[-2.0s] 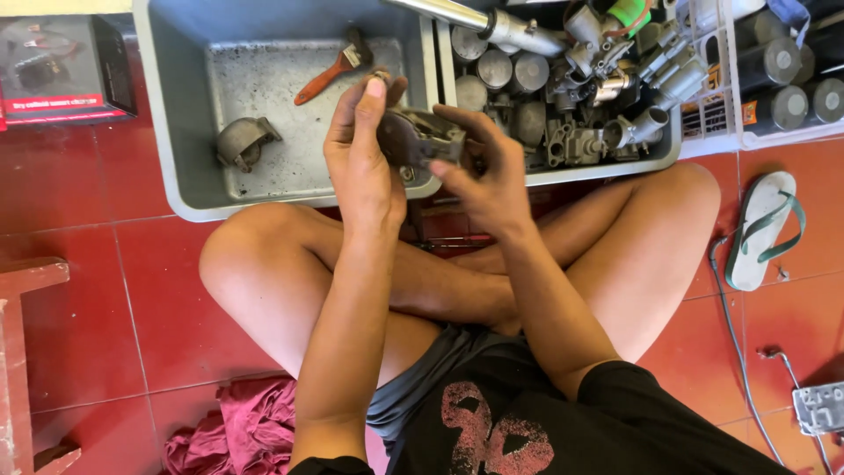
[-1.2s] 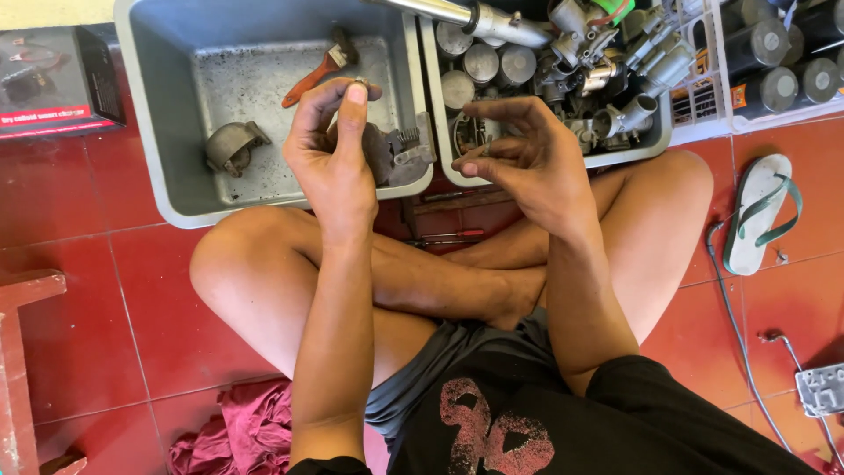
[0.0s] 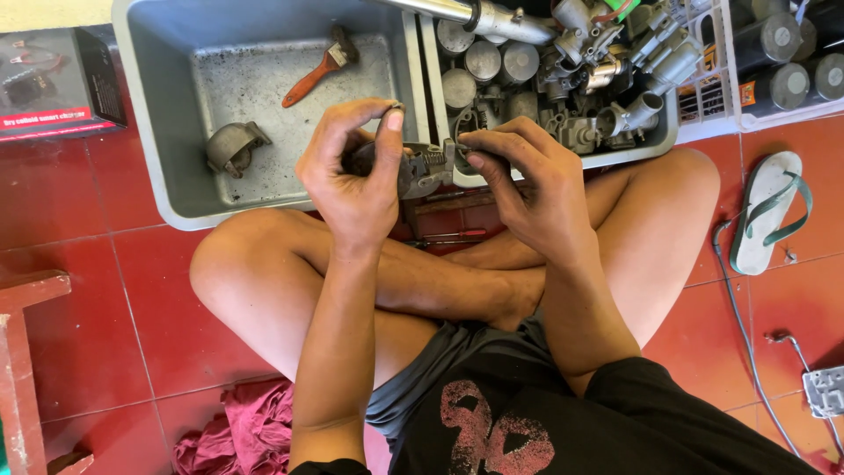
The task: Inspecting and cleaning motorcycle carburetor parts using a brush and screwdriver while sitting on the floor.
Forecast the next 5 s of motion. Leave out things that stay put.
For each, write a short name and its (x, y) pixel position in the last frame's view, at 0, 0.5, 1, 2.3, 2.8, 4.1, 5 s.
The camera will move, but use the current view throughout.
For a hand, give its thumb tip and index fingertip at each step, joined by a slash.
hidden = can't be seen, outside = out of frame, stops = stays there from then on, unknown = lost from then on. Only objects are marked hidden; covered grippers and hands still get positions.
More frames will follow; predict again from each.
grey metal carburetor housing with spring: (409, 170) (407, 172) (408, 173) (414, 173) (414, 173) (435, 140) (433, 145)
left hand: (391, 112)/(388, 110) (384, 114)/(381, 111) (380, 115)/(380, 112) (391, 114)/(388, 112) (387, 115)/(387, 112) (428, 108)/(427, 104) (430, 116)/(425, 118)
right hand: (475, 145)/(461, 136) (473, 148)/(461, 140) (481, 141)/(469, 146) (483, 143)/(469, 157) (480, 143)/(465, 165) (467, 108)/(455, 130) (460, 131)/(451, 128)

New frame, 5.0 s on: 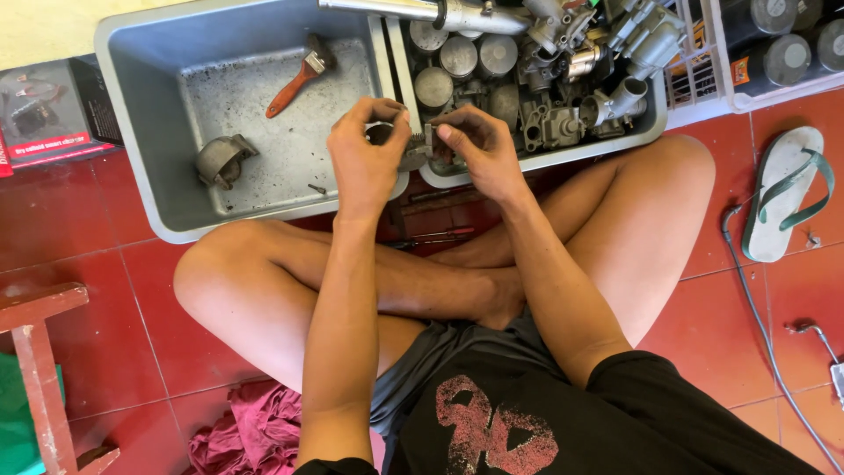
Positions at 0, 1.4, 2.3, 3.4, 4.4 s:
grey metal carburetor housing with spring: (413, 145) (416, 156) (418, 159) (418, 161) (425, 161)
left hand: (405, 118)/(399, 119) (417, 140)/(415, 130) (419, 142)/(423, 135) (412, 137)/(416, 136) (416, 135)/(421, 135)
right hand: (440, 129)/(433, 126) (443, 127)/(441, 144) (446, 132)/(446, 139) (439, 137)/(444, 132) (447, 123)/(448, 157)

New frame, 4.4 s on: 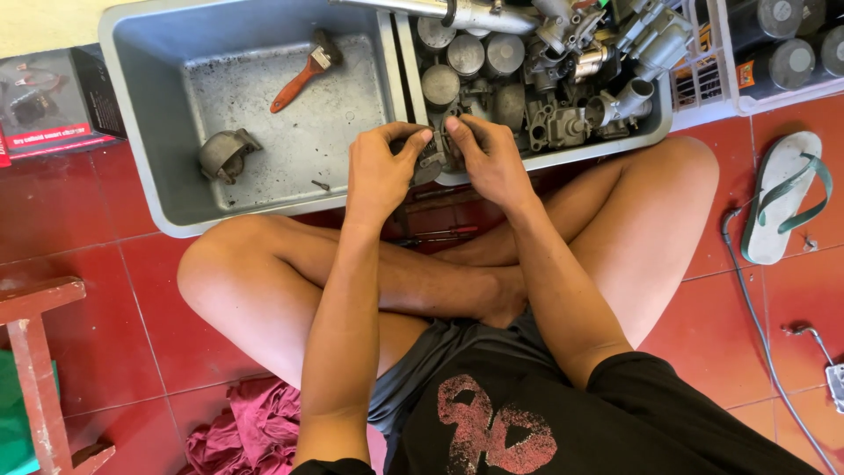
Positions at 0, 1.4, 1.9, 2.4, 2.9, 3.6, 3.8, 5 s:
right hand: (453, 121)/(453, 155) (451, 115)/(454, 156) (455, 113)/(454, 148) (445, 127)/(447, 138) (447, 125)/(445, 133) (449, 125)/(447, 139) (453, 115)/(453, 150) (444, 126)/(444, 148)

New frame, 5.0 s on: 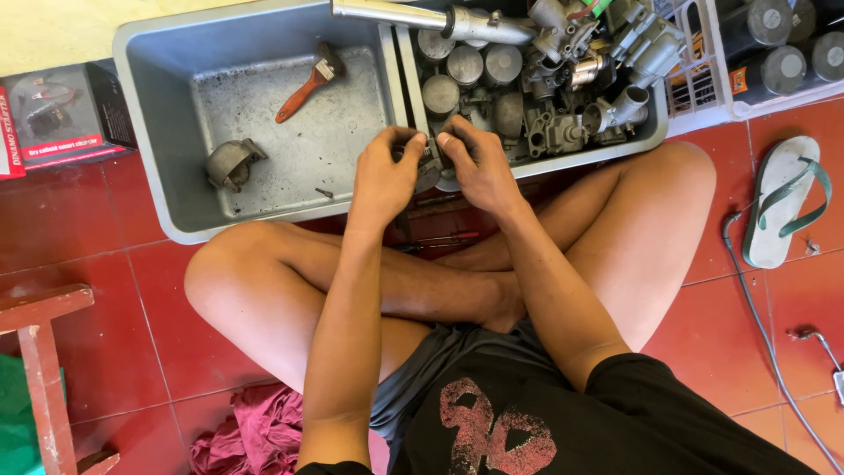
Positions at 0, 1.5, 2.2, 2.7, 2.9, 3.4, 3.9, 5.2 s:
grey metal carburetor housing with spring: (429, 164) (430, 164) (429, 163) (428, 164) (428, 164) (429, 165) (431, 165) (233, 151)
left hand: (419, 141)/(420, 140) (423, 146)/(425, 144) (421, 147)/(420, 138) (419, 143)/(422, 146) (424, 149)/(421, 140) (422, 149)/(423, 141) (423, 146)/(427, 145) (194, 150)/(207, 129)
right hand: (444, 131)/(444, 153) (445, 130)/(443, 151) (445, 132)/(443, 152) (443, 132)/(442, 152) (445, 132)/(443, 152) (445, 132)/(443, 152) (445, 127)/(447, 154) (355, 143)/(352, 141)

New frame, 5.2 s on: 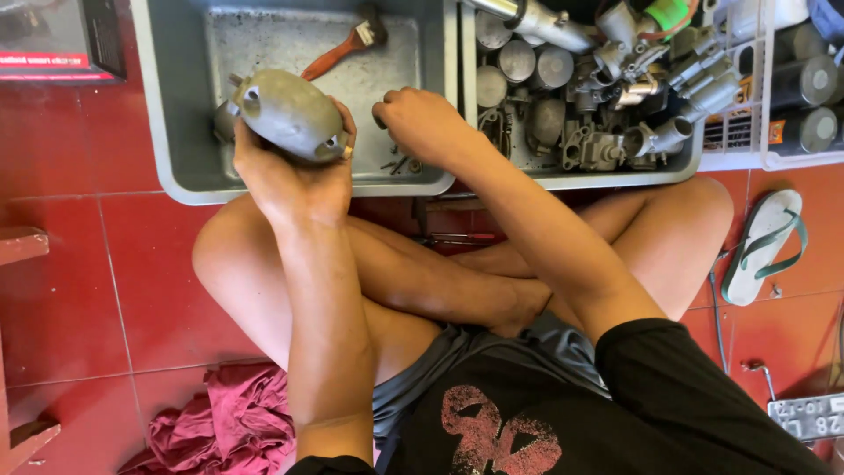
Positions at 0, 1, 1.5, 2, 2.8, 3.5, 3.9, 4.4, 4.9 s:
grey metal carburetor housing with spring: (290, 115) (234, 141) (294, 101) (459, 130) (476, 142) stops
left hand: (248, 106)/(264, 83) (203, 127)/(206, 98) (234, 99)/(273, 71) (471, 151)/(466, 102) (480, 162)/(486, 121) stops
right hand: (400, 123)/(396, 121) (359, 114)/(373, 137) (327, 142)/(336, 146) (504, 104)/(499, 106) (507, 149)/(508, 137) (510, 147)/(507, 140) (516, 141)/(507, 144) (514, 139)/(513, 160) (510, 145)/(510, 140)

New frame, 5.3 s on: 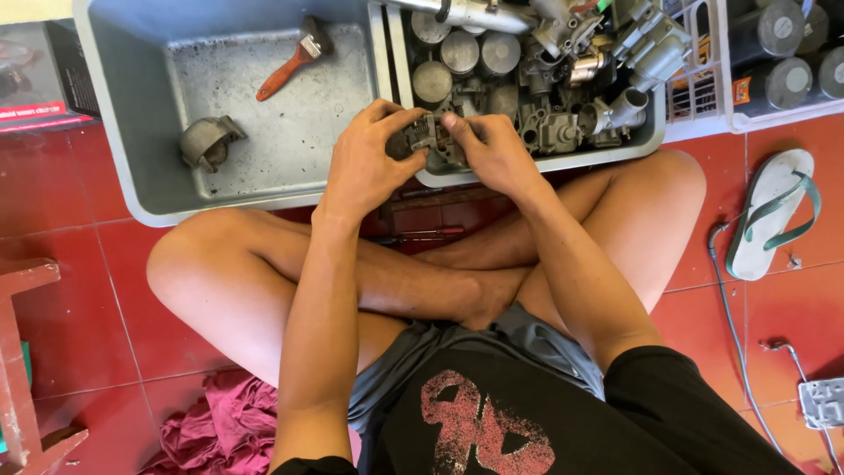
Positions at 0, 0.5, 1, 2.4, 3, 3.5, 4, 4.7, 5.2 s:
grey metal carburetor housing with spring: (417, 136) (417, 134) (414, 134) (415, 133) (414, 134) (416, 133) (416, 133) (388, 121) (390, 134)
left hand: (425, 155)/(423, 116) (426, 153)/(422, 113) (426, 152)/(423, 113) (428, 152)/(419, 113) (428, 151)/(419, 111) (426, 152)/(417, 112) (426, 151)/(419, 111) (407, 130)/(370, 105) (407, 106)/(381, 79)
right hand: (449, 115)/(464, 164) (452, 129)/(454, 138) (453, 114)/(455, 137) (450, 118)/(451, 135) (449, 121)/(450, 135) (451, 121)/(454, 148) (448, 120)/(455, 149) (486, 120)/(475, 93) (476, 108)/(463, 103)

